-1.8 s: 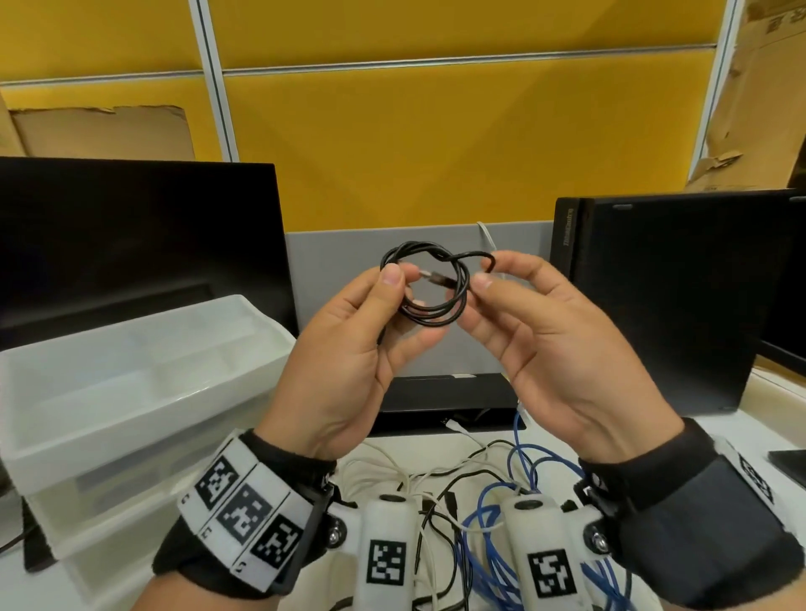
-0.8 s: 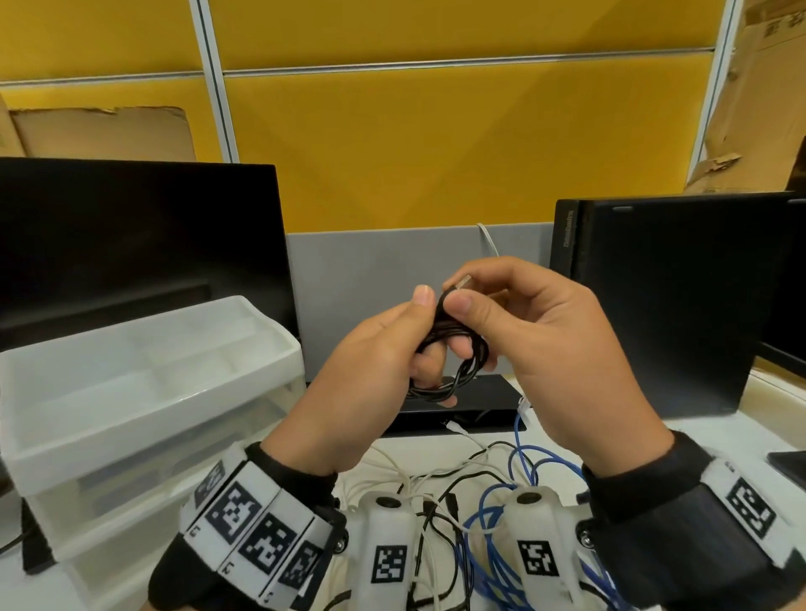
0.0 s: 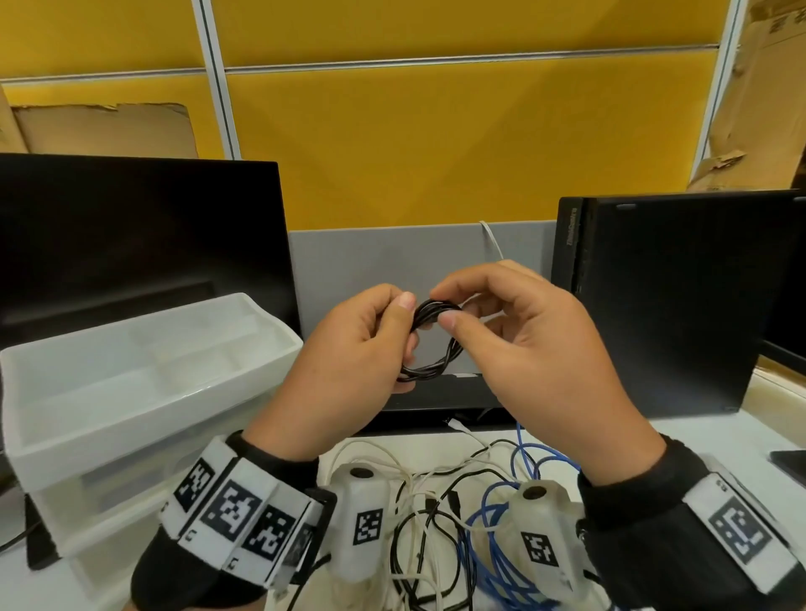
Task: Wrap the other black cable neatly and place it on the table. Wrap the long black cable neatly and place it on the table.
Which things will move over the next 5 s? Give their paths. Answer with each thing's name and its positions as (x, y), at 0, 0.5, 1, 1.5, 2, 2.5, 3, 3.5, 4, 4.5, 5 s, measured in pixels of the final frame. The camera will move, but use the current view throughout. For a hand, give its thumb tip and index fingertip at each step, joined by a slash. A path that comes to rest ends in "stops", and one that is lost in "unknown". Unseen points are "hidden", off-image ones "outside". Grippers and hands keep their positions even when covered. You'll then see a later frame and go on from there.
short black USB cable: (431, 340) (441, 336) (437, 334) (448, 321) (436, 344) (446, 348) (625, 417) (735, 515) (749, 532) (775, 562) outside
long black cable: (437, 519) (437, 519) (437, 519) (437, 519) (437, 519) (437, 519) (437, 519) (437, 519) (445, 568) (495, 428) (523, 235)
left hand: (409, 293)/(427, 331) (419, 286)/(433, 345) (410, 274)/(442, 330) (432, 285)/(449, 313) (430, 293)/(433, 308) (427, 286)/(437, 309) (548, 398)/(547, 418) (551, 458)/(537, 474) outside (430, 395)/(430, 433) (371, 347)/(385, 380)
right hand: (446, 320)/(435, 302) (459, 315)/(449, 298) (446, 330)/(432, 299) (452, 301)/(468, 283) (449, 321)/(446, 313) (448, 319)/(447, 313) (627, 383)/(623, 383) (756, 497)/(759, 500) (548, 560)/(549, 572) (512, 357)/(501, 392) (693, 188)/(698, 193)

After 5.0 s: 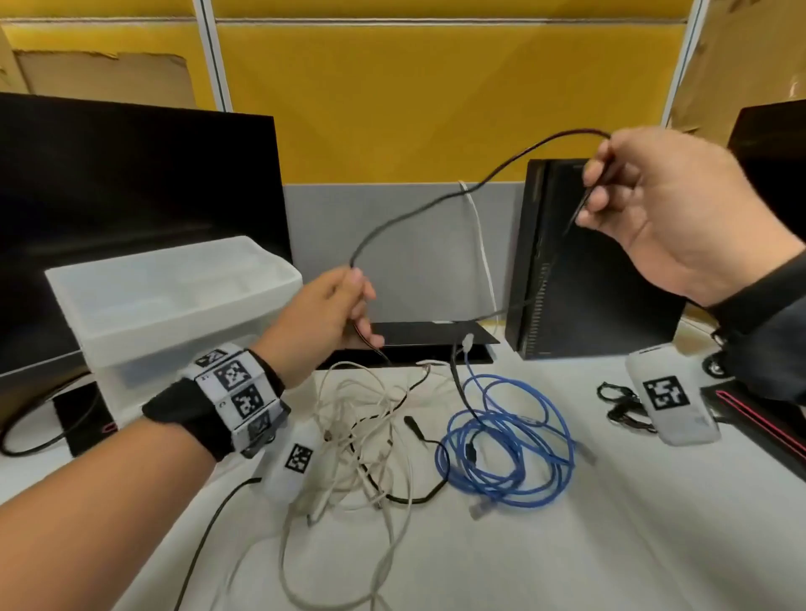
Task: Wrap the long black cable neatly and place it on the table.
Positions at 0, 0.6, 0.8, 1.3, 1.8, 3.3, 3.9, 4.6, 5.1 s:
long black cable: (485, 183) (448, 206) (461, 262) (457, 249) (468, 199) (423, 285) (450, 287) (437, 301) (405, 269)
left hand: (360, 274)/(371, 300) (381, 189)/(395, 227) (467, 253)/(461, 293) (365, 277)/(370, 314) (388, 245)/(397, 284) (404, 254)/(432, 286) (428, 274)/(432, 275) (423, 252)/(436, 280) (382, 223)/(396, 236)
right hand: (607, 144)/(607, 147) (552, 210)/(554, 175) (453, 277)/(442, 253) (620, 195)/(597, 201) (549, 156)/(524, 184) (423, 259)/(427, 262) (441, 241)/(447, 252) (435, 258)/(429, 263) (459, 238)/(438, 244)

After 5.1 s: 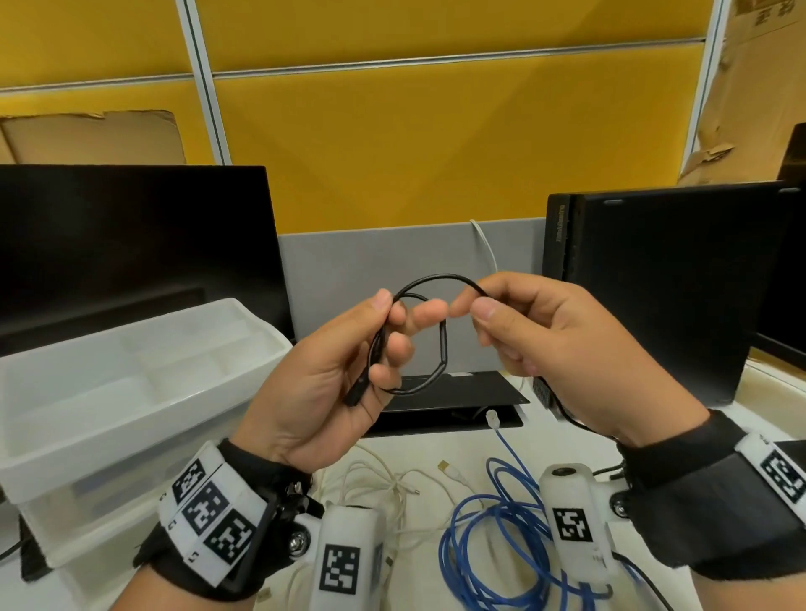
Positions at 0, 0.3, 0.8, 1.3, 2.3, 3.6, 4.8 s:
long black cable: (413, 338) (414, 333) (396, 336) (451, 341) (447, 346) (420, 332) (356, 295)
left hand: (380, 295)/(398, 315) (380, 286)/(415, 303) (376, 287)/(389, 309) (428, 312)/(470, 357) (431, 326)/(463, 373) (391, 289)/(409, 335) (303, 247)/(321, 281)
right hand: (480, 306)/(453, 315) (490, 292)/(480, 306) (414, 401)/(430, 429) (462, 312)/(468, 312) (458, 317)/(486, 337) (463, 298)/(460, 320) (479, 326)/(455, 328)

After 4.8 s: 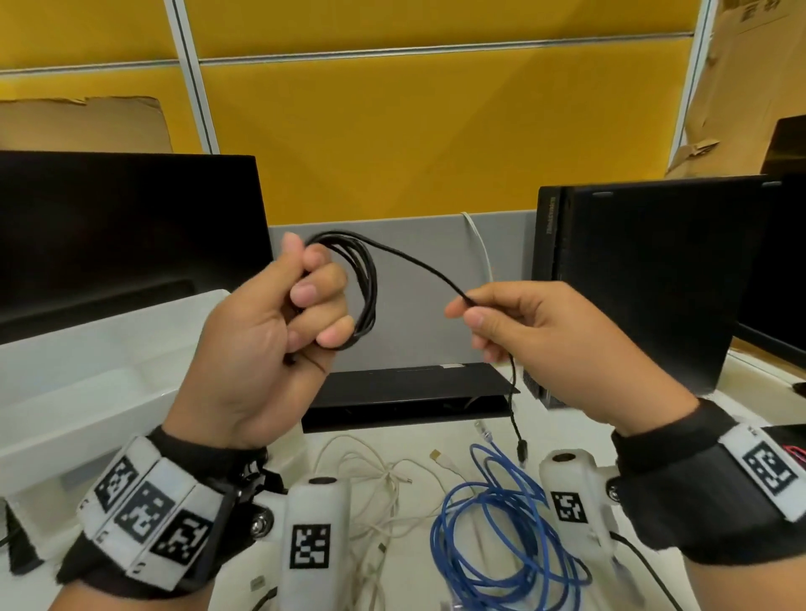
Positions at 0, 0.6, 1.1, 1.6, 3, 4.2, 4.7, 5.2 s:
long black cable: (349, 285) (371, 301) (434, 339) (435, 333) (326, 287) (398, 348) (407, 363) (412, 349)
left hand: (295, 236)/(314, 269) (331, 249)/(351, 282) (401, 280)/(421, 326) (405, 293)/(427, 335) (277, 245)/(304, 269) (386, 279)/(396, 337) (391, 297)/(416, 351) (396, 286)/(416, 338)
right hand: (470, 316)/(447, 317) (479, 277)/(461, 296) (508, 246)/(484, 250) (446, 284)/(424, 288) (561, 253)/(556, 251) (371, 374)/(386, 336) (482, 253)/(490, 258) (467, 266)/(475, 244)

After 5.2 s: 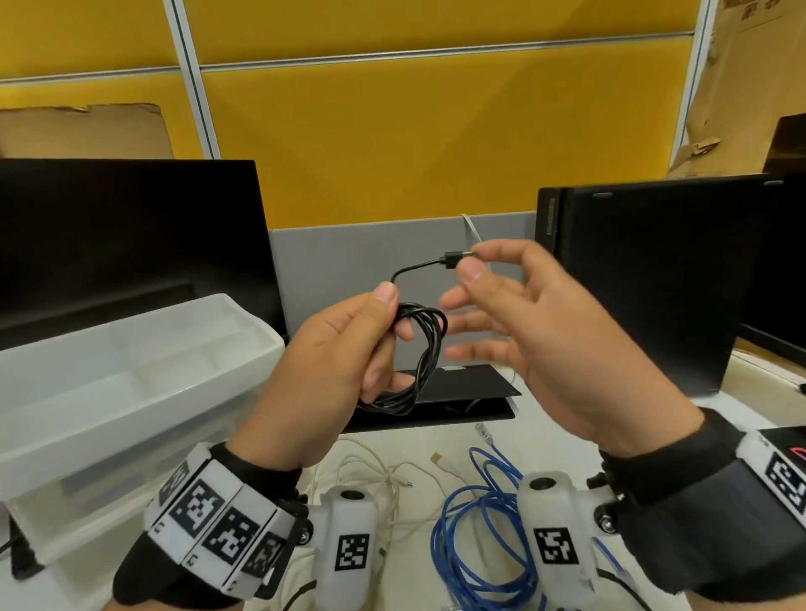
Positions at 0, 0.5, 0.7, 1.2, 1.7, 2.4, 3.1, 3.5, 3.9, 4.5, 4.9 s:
long black cable: (409, 353) (408, 363) (411, 352) (411, 353) (396, 337) (403, 339) (386, 333) (385, 335) (375, 339) (414, 339) (414, 355)
left hand: (392, 289)/(413, 341) (397, 293)/(420, 344) (429, 318)/(423, 299) (413, 304)/(421, 346) (398, 294)/(411, 323) (378, 285)/(399, 322) (408, 313)/(411, 310) (405, 323)/(412, 323) (398, 321)/(418, 318) (391, 282)/(397, 346) (377, 279)/(417, 317)
right hand: (463, 269)/(472, 247) (414, 339)/(392, 314) (430, 327)/(420, 303) (406, 351)/(425, 304) (402, 335)/(400, 345) (436, 308)/(436, 312) (428, 328)/(411, 311) (429, 329)/(417, 304) (425, 321)/(416, 296) (439, 277)/(416, 307) (433, 306)/(392, 315)

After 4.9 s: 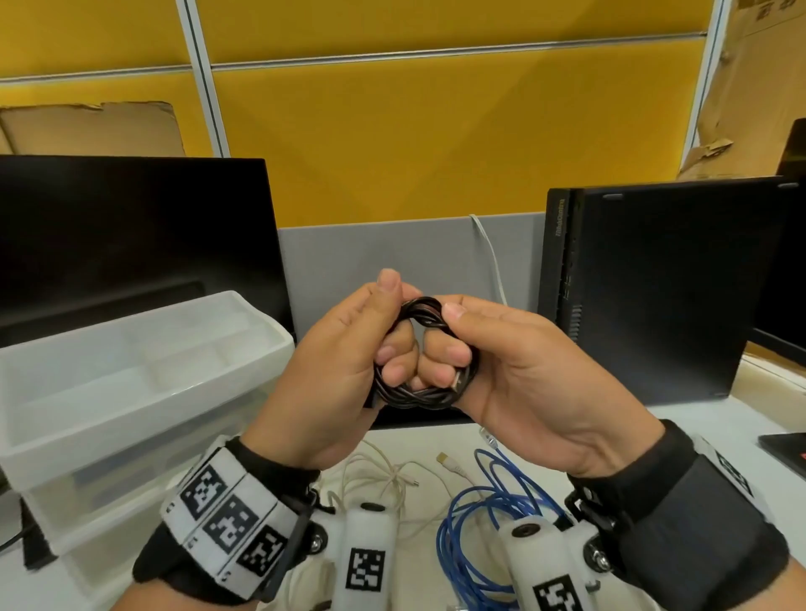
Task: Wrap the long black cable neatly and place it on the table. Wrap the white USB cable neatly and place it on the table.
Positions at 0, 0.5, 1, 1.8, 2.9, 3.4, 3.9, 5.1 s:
long black cable: (424, 354) (447, 356) (669, 421) hidden hidden hidden hidden hidden
white USB cable: (441, 475) (441, 475) (441, 475) (441, 475) (528, 242) (508, 265) (479, 279) (461, 316)
tangled off-white cable: (375, 479) (375, 479) (375, 479) (375, 479) (367, 574) (354, 494) (344, 552) (344, 552)
left hand: (389, 278)/(428, 316) (418, 312)/(443, 312) (558, 406)/(563, 417) (405, 508)/(398, 516) outside (372, 451)/(343, 444) (405, 382)/(411, 360) (427, 301)/(472, 350)
right hand: (444, 306)/(402, 314) (463, 329)/(448, 334) (676, 395)/(670, 401) (466, 449)/(458, 451) (563, 228)/(546, 247) (539, 260)/(520, 281) (486, 292)/(466, 313) (482, 337)/(447, 316)

